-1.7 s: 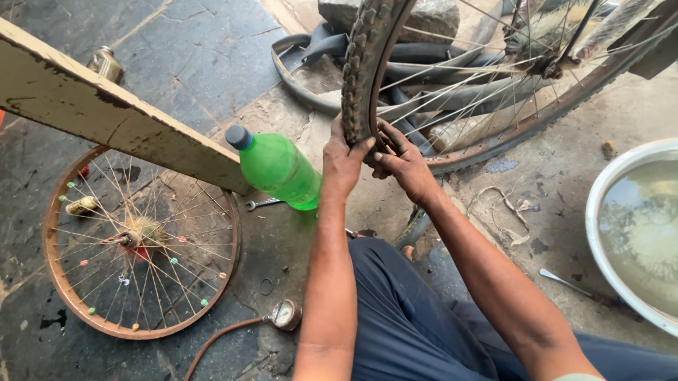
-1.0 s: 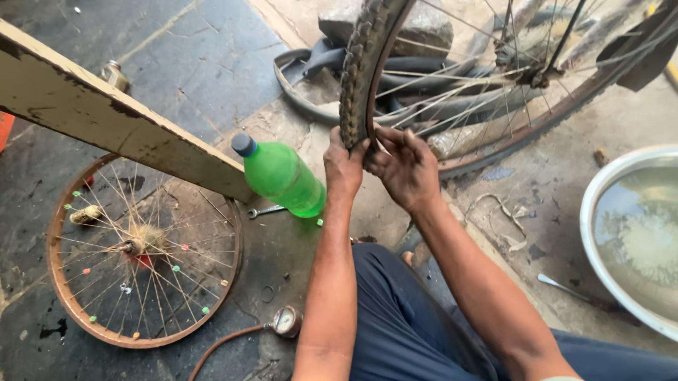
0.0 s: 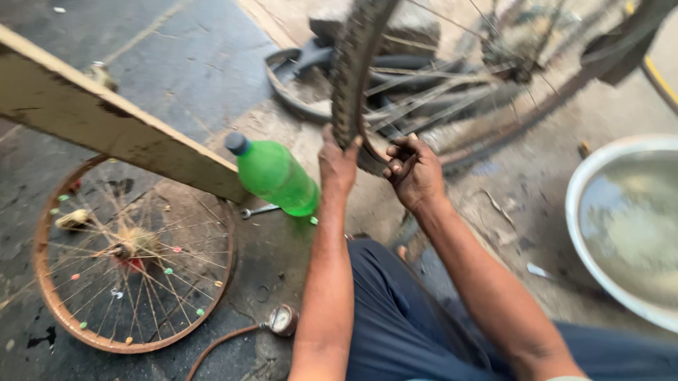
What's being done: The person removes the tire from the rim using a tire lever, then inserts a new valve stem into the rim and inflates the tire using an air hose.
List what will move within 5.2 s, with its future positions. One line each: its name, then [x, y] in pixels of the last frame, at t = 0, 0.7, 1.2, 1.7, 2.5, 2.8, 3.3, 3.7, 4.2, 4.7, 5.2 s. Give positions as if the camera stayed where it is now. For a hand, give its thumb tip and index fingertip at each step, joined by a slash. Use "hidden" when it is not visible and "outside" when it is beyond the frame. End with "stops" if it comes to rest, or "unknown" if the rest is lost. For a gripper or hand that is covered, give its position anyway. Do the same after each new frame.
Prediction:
small metal valve stem: [394, 143] hidden hidden hidden hidden hidden hidden hidden hidden outside outside
left hand: [356, 140]/[337, 128] [452, 185]/[449, 155] [456, 220]/[451, 191] [459, 217]/[453, 190] [458, 216]/[450, 188] [451, 216]/[442, 189] [454, 213]/[448, 185] [463, 213]/[453, 185] stops
right hand: [412, 133]/[398, 138] outside [664, 250]/[677, 243] [598, 241]/[598, 240] [626, 278]/[628, 276] [611, 289]/[614, 292] [606, 296]/[598, 295] [621, 298]/[610, 293] outside/[672, 245] outside outside

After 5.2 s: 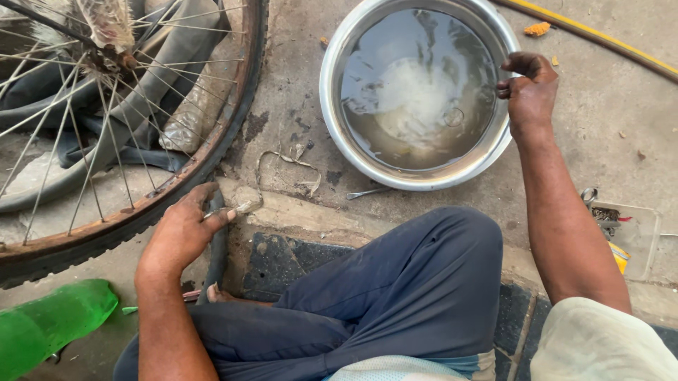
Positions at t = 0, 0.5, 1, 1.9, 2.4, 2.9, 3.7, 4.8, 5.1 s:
metal scissors: [589, 202] [589, 202] [589, 202] [589, 202] [589, 202] [589, 202] hidden [556, 221] [565, 242]
clear plastic box of repair supplies: [621, 238] [621, 238] [621, 238] [621, 238] [621, 238] [621, 238] [567, 207] [572, 213] [572, 213]
small metal valve stem: [502, 67] hidden hidden [286, 163] [264, 200] hidden hidden hidden hidden
left hand: [232, 213]/[213, 185] [234, 214]/[214, 186] [234, 212]/[215, 181] [256, 162]/[289, 161] [257, 185]/[269, 177] [253, 182]/[265, 179] [253, 182]/[264, 182] [247, 186]/[262, 181] [254, 187]/[268, 182]
right hand: [516, 82]/[510, 56] [453, 110]/[452, 103] [449, 114]/[450, 108] [302, 180]/[295, 171] [315, 184]/[325, 147] [533, 183]/[538, 179] [537, 237]/[533, 230] [530, 229]/[546, 226] [548, 240]/[556, 239]

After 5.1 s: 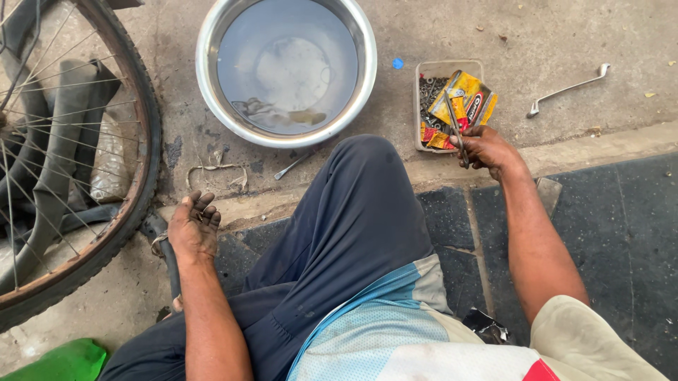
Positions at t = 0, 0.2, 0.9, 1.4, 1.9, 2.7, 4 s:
metal scissors: [458, 131] [447, 125] [446, 124] [325, 129] [221, 216] [186, 227] [242, 211]
thin rubber valve tube: hidden hidden hidden [276, 65] [141, 177] [171, 191] hidden
left hand: [185, 200]/[198, 193] [185, 200]/[197, 193] [192, 195]/[206, 191] [215, 176]/[209, 162] [138, 196]/[129, 191] [172, 194]/[166, 190] [170, 186]/[172, 175]
right hand: [451, 139]/[464, 138] [447, 140]/[461, 133] [444, 143]/[454, 132] [359, 182]/[355, 141] [275, 247]/[252, 207] [243, 264]/[223, 200] [259, 247]/[244, 189]

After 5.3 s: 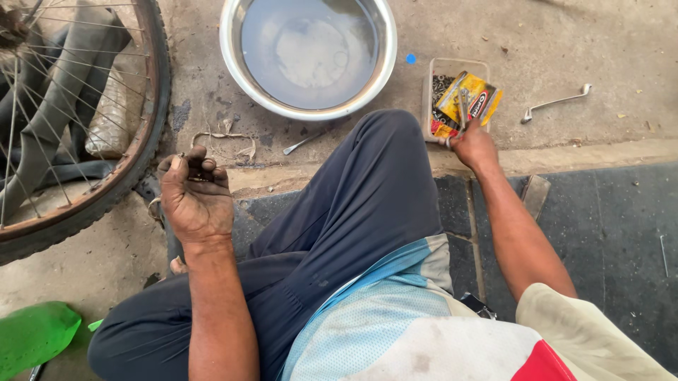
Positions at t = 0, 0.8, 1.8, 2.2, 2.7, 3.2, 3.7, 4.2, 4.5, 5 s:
metal scissors: [460, 116] [446, 124] stops
small metal valve stem: [182, 157] [224, 148] [218, 149] [212, 148] [207, 137] [200, 127] [181, 128] [197, 122] stops
thin rubber valve tube: hidden [228, 148] [308, 74] [303, 69] hidden hidden hidden hidden hidden hidden
left hand: [178, 161]/[176, 162] [222, 147]/[226, 145] [213, 151]/[202, 132] [215, 152]/[202, 133] [203, 140]/[208, 131] [197, 130]/[222, 140] [177, 131]/[183, 130] [192, 120]/[204, 125] [193, 121]/[205, 129] [191, 121]/[206, 131]
right hand: [445, 139]/[470, 127] [234, 151]/[226, 138] [307, 72]/[311, 69] [304, 67]/[308, 66] [301, 59]/[312, 64] [303, 74]/[304, 72] [294, 75]/[293, 75] [202, 115]/[203, 118] [203, 115]/[202, 118] [203, 124]/[203, 126]

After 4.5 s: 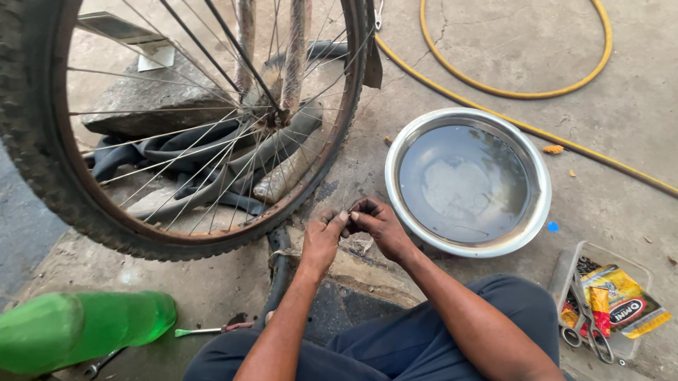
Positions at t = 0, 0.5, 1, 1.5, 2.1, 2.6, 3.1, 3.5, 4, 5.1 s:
small metal valve stem: [349, 216] [346, 217] [348, 225] [355, 226] [355, 227] [349, 225] [355, 235] [363, 228] [365, 232] [365, 239]
left hand: [343, 214]/[348, 222] [343, 215]/[348, 225] [342, 227]/[349, 235] [346, 236]/[346, 237] [352, 234]/[356, 241] [342, 226]/[343, 234] [353, 243]/[353, 247] [355, 230]/[354, 235] [361, 234]/[364, 246] [360, 242]/[359, 245]
right hand: [354, 214]/[351, 215] [349, 220]/[348, 220] [349, 226]/[350, 223] [356, 225]/[356, 235] [358, 225]/[361, 233] [360, 225]/[357, 222] [362, 238]/[368, 246] [372, 226]/[369, 228] [374, 233]/[373, 229] [371, 238]/[374, 244]

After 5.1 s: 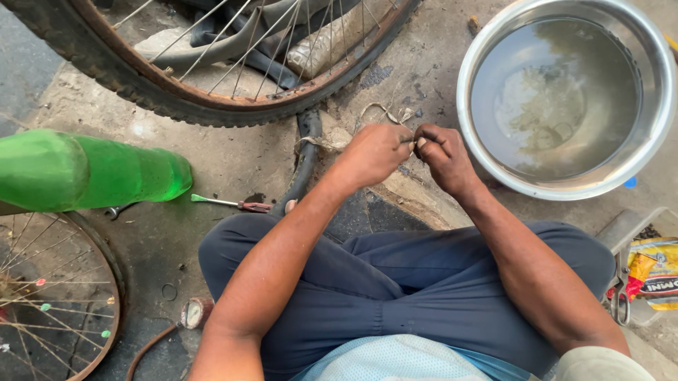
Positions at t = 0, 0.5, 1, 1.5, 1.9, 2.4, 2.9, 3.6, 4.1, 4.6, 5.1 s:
yellow air hose: [673, 44] [673, 44] [673, 44] [673, 44] [673, 44] [673, 44] [673, 44] [673, 44] [632, 30] outside outside
small metal valve stem: [414, 143] [416, 133] [418, 139] [420, 122] [421, 121] [414, 117] [414, 131] [414, 180] [413, 172] [431, 161] [434, 172]
left hand: [409, 145]/[405, 148] [401, 138]/[400, 139] [411, 142]/[407, 144] [401, 126]/[402, 127] [404, 127]/[405, 122] [410, 123]/[411, 113] [408, 134]/[410, 125] [410, 176]/[404, 177] [409, 167]/[404, 168] [426, 158]/[420, 158] [427, 170]/[426, 162]
right hand: [422, 144]/[422, 151] [426, 135]/[419, 144] [426, 139]/[427, 149] [433, 122]/[424, 127] [431, 128]/[429, 118] [420, 122]/[424, 117] outside [626, 36]/outside [619, 33]/[638, 23] outside outside

